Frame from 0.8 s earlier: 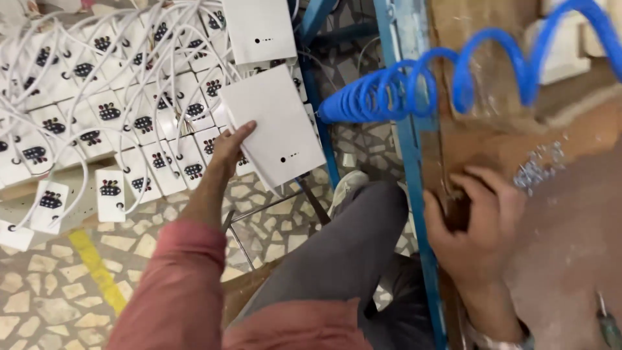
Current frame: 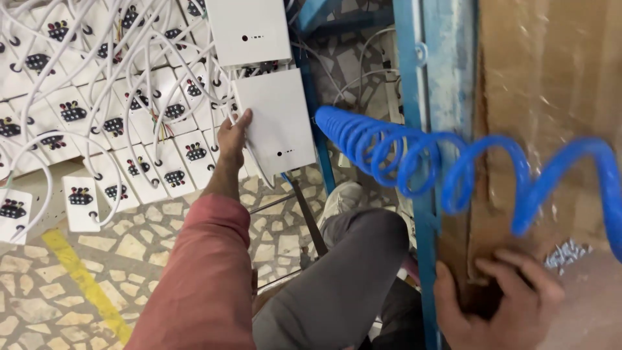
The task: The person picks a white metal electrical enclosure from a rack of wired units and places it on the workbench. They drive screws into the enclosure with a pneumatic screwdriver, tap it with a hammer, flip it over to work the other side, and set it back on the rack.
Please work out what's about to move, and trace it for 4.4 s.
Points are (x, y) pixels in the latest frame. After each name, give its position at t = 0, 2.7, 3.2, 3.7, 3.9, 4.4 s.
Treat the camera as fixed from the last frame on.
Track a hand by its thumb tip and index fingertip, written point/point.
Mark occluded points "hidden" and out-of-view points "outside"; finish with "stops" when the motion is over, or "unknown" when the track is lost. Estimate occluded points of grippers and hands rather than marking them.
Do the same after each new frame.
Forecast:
white metal enclosure: (275, 122) hidden hidden outside stops
left hand: (249, 112)/(240, 116) outside outside outside outside outside

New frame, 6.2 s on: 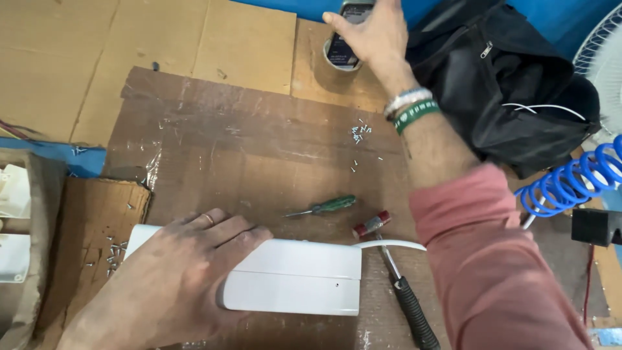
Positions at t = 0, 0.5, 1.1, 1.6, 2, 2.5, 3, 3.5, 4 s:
white metal enclosure with cable: (248, 272) (253, 274) (253, 270) (249, 270) (251, 275) (232, 258) (239, 266) (253, 265) (257, 273)
smartphone: (349, 34) (358, 36) (383, 55) (383, 55) (383, 55) (383, 55) (383, 55) (383, 55) (388, 42)
cardboard cup: (341, 66) (343, 69) (366, 80) (369, 84) stops
small bunch of screws: (360, 132) (360, 132) (360, 132) (363, 139) (375, 177) (444, 218) (369, 182) (432, 217) hidden
left hand: (243, 313)/(260, 232) (251, 318)/(263, 230) (254, 310)/(265, 237) (243, 312)/(259, 233) (246, 304)/(264, 234) (228, 291)/(249, 217) (238, 302)/(252, 227) (250, 296)/(266, 219) (254, 313)/(270, 232)
right hand: (330, 22)/outside (325, 69)/(368, 30) (360, 75)/(393, 58) (349, 140)/(354, 129) (358, 177)/(360, 168) (427, 217)/(428, 211) (362, 184)/(359, 177) (430, 208)/(430, 204) (386, 42)/(417, 11)

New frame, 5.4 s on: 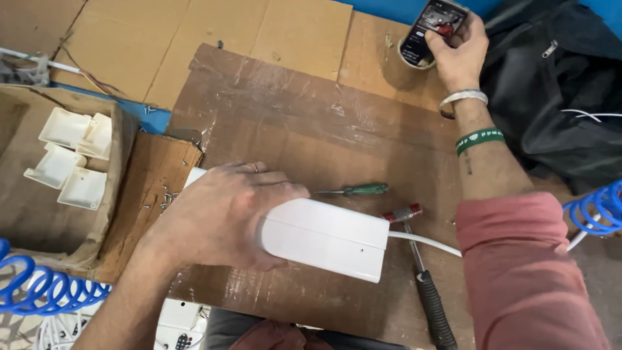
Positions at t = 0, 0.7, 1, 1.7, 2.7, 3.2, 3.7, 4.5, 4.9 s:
white metal enclosure with cable: (287, 228) (286, 220) (296, 223) (315, 236) (320, 241) (314, 236) (320, 238) (317, 237) (316, 221)
smartphone: (432, 32) (421, 48) stops
red-headed hammer: (422, 272) (422, 272) (422, 272) (422, 272) (422, 285) outside (145, 320) (168, 308) (163, 326)
left hand: (276, 264)/(307, 194) (298, 256)/(304, 184) (308, 257)/(305, 189) (340, 272)/(331, 197) (350, 267)/(323, 216) outside (159, 333)/(180, 333) (189, 305)/(199, 316) (191, 335)/(206, 336)
right hand: (429, 33)/(454, 8) (413, 258)/(426, 230) (425, 245)/(433, 229) (447, 257)/(447, 245) (415, 311)/(434, 281) outside (366, 266)/(374, 218) (413, 248)/(402, 216) (436, 286)/(441, 255)

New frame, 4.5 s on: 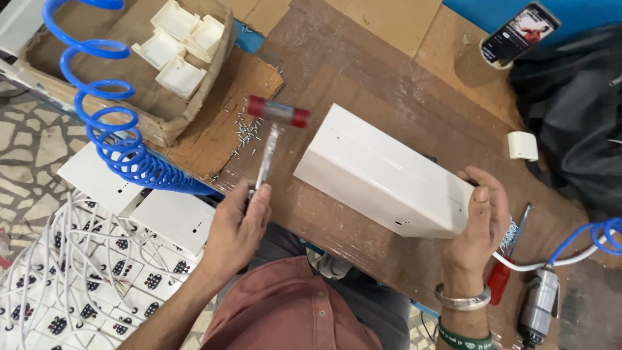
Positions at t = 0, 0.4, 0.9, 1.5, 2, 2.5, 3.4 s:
red-headed hammer: (261, 180) (273, 184) (546, 317) (471, 293) (500, 302) (589, 348) outside
left hand: (266, 191)/(267, 206) (274, 208)/(280, 217) (420, 266)/(421, 251) (439, 227)/(445, 156) (431, 225)/(446, 158) (430, 222)/(452, 159) (434, 224)/(446, 156)
right hand: (483, 193)/(471, 172) (500, 224)/(505, 206) (491, 311)/(456, 292) (437, 294)/(417, 297) (470, 299)/(459, 314) (532, 331)/(549, 332) (538, 62)/(566, 48)

